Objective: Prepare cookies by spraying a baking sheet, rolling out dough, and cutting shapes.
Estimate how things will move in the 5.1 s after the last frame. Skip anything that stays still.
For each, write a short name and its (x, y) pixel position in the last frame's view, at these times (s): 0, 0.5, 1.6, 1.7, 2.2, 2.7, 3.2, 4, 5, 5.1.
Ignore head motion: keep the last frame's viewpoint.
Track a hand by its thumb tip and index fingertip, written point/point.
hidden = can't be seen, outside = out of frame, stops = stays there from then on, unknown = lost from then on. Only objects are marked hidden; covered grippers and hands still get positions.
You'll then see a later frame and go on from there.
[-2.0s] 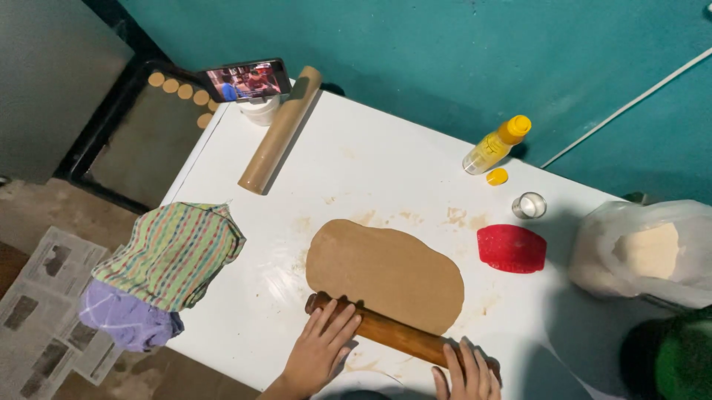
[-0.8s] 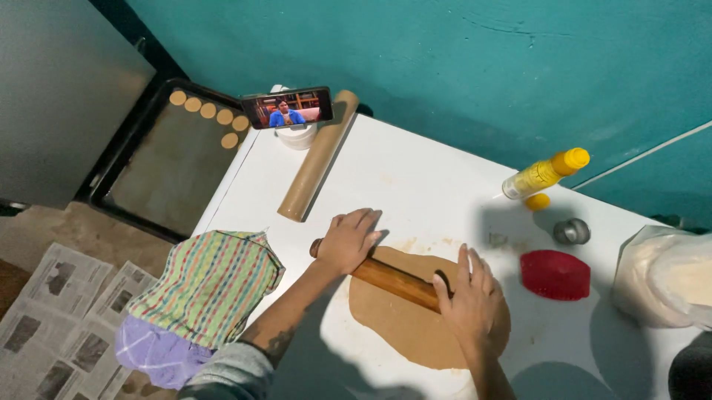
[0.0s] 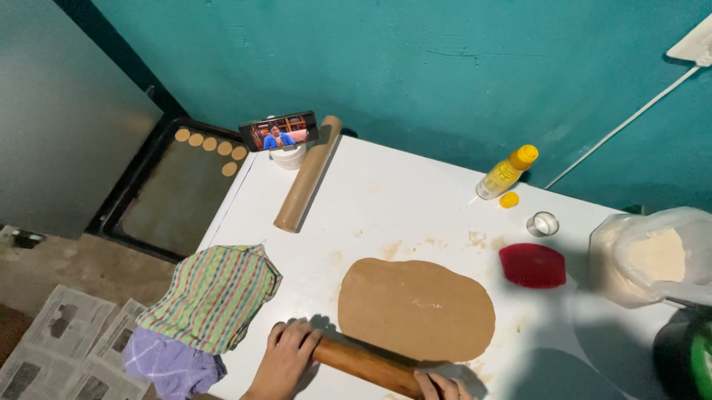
wooden rolling pin: (369, 368) (394, 288) (372, 221) (338, 229) (315, 244) (313, 256) stops
sheet of brown dough: (416, 310) (416, 310) (416, 310) (416, 310) (410, 288) (413, 290) (412, 298) (430, 279) (419, 283) (422, 286)
left hand: (314, 356)/(318, 328) (362, 288)/(348, 253) (348, 252)/(336, 229) (325, 268)/(309, 250) (317, 275)/(296, 251) (361, 257)/(355, 236) (363, 271)/(355, 265) (369, 259)/(377, 259) (372, 291)/(350, 273) (376, 294)/(352, 264)
right hand: (424, 385)/(421, 369) (426, 301)/(441, 269) (442, 217)/(458, 196) (438, 238)/(446, 226) (428, 266)/(439, 261) (438, 276)/(444, 265) (462, 310)/(468, 304) (491, 290)/(484, 284) (470, 319)/(483, 312) (466, 319)/(492, 307)

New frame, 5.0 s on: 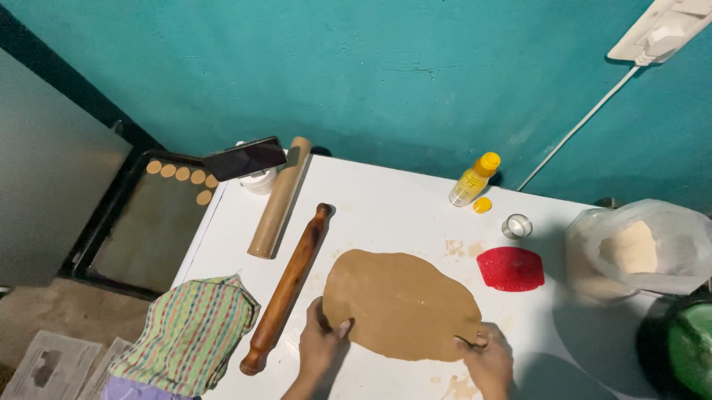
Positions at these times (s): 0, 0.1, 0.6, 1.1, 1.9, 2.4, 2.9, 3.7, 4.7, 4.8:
wooden rolling pin: (288, 288) (288, 288) (288, 288) (294, 288) (379, 285) (382, 265) (382, 250) (382, 226) (386, 214) (386, 214)
sheet of brown dough: (400, 306) (403, 310) (396, 299) (396, 299) (396, 299) (396, 299) (396, 299) (396, 299) (388, 290) (389, 292)
left hand: (351, 320)/(328, 302) (355, 323)/(329, 293) (366, 296)/(343, 262) (288, 324)/(264, 306) (347, 243)/(344, 213) (348, 238)/(345, 209) (352, 211)/(353, 189) (335, 290)/(320, 267) (335, 292)/(324, 288) (338, 293)/(324, 288)
right hand: (455, 338)/(468, 329) (451, 340)/(476, 325) (436, 327)/(467, 297) (388, 311)/(402, 275) (422, 281)/(445, 250) (425, 259)/(440, 234) (420, 245)/(429, 222) (399, 238)/(405, 220) (448, 313)/(457, 314) (444, 314)/(452, 313)

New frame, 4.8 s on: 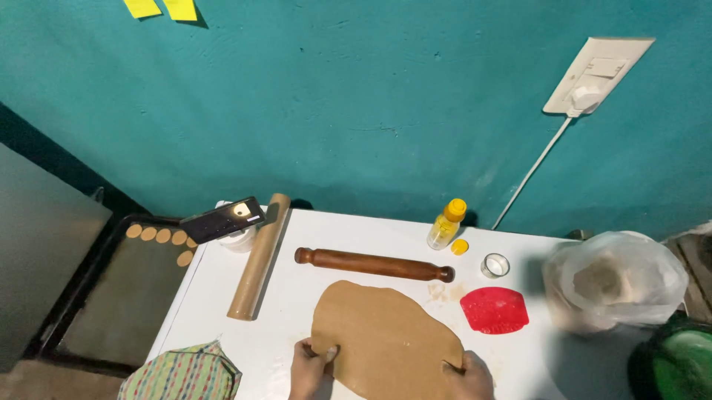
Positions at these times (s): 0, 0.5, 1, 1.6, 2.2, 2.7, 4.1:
wooden rolling pin: (374, 264) (374, 264) (388, 259) (417, 388) (412, 390) (423, 356) (426, 299)
left hand: (333, 344)/(319, 340) (338, 375)/(322, 358) (346, 269)/(349, 235) (362, 392)/(374, 360) (367, 398)/(367, 364) (387, 338)/(379, 300) (396, 286)/(392, 255)
right hand: (443, 362)/(452, 361) (465, 354)/(471, 347) (432, 278)/(434, 250) outside/(476, 394) outside/(476, 395) (474, 365)/(484, 337) (471, 306)/(484, 279)

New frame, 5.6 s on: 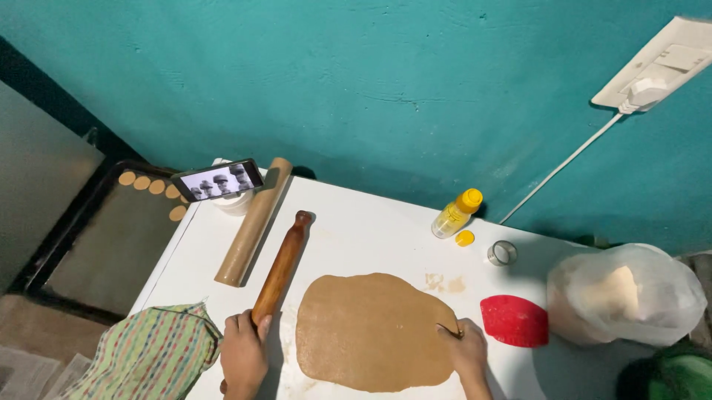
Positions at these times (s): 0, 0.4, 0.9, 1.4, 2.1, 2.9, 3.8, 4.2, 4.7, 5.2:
sheet of brown dough: (376, 332) (379, 337) (380, 334) (392, 327) (378, 368) stops
round metal cookie cutter: (502, 253) (502, 253) (502, 253) (502, 253) (502, 253) (500, 258) (315, 326) (317, 324) (325, 328) (337, 341)
left hand: (266, 317)/(250, 311) (323, 365)/(297, 339) (326, 340)/(321, 336) (315, 319)/(320, 302) (316, 342)/(311, 340) (325, 374)/(307, 334) (327, 369)/(307, 325) (330, 366)/(310, 325) (312, 347)/(311, 319) (324, 333)/(343, 330)
right hand: (441, 328)/(456, 330) (445, 339)/(446, 333) (438, 339)/(436, 332) (471, 324)/(461, 315) (455, 367)/(451, 365) (488, 265)/(504, 247) (326, 347)/(323, 307) (320, 344)/(329, 308) (331, 342)/(344, 310) (340, 358)/(342, 338)

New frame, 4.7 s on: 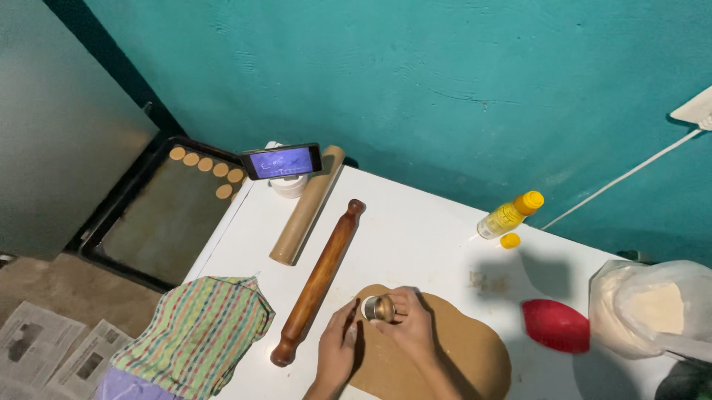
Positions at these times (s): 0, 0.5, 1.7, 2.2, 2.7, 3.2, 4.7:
round metal cookie cutter: (378, 308) (391, 321) (406, 315) (399, 317) (401, 318) (415, 315) (427, 325)
round dough cookie: hidden (383, 324) (474, 285) stops
left hand: (356, 326)/(355, 300) (365, 314)/(383, 313) (350, 299)/(357, 290) (360, 313)/(371, 307) (373, 317)/(379, 305) (393, 317)/(389, 300) (401, 290)/(405, 272)
right hand: (374, 323)/(388, 294) (386, 339)/(388, 320) (399, 334)/(406, 293) (392, 337)/(395, 299) (394, 329)/(407, 307) (416, 323)/(419, 309) (420, 345)/(426, 303)

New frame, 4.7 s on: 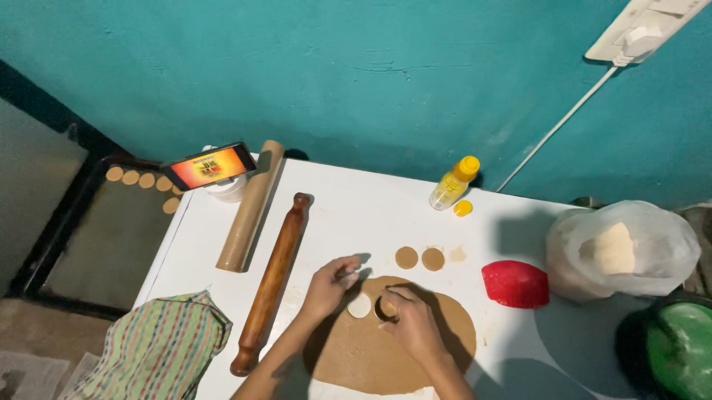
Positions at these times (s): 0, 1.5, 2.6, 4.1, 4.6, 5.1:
round metal cookie cutter: (387, 308) (410, 319) (415, 312) (508, 295) (472, 316) (441, 323)
red plastic dough scraper: (515, 284) (515, 284) (515, 284) (517, 271) (514, 259) (514, 259)
left hand: (358, 277)/(361, 259) (384, 303)/(399, 305) (335, 309)/(339, 302) (464, 306)/(464, 294) (426, 285)/(436, 264) (380, 334)/(386, 319)
right hand: (381, 329)/(383, 287) (406, 333)/(410, 317) (407, 329)/(414, 293) (522, 292)/(517, 285) (468, 320)/(488, 297) (432, 341)/(439, 304)

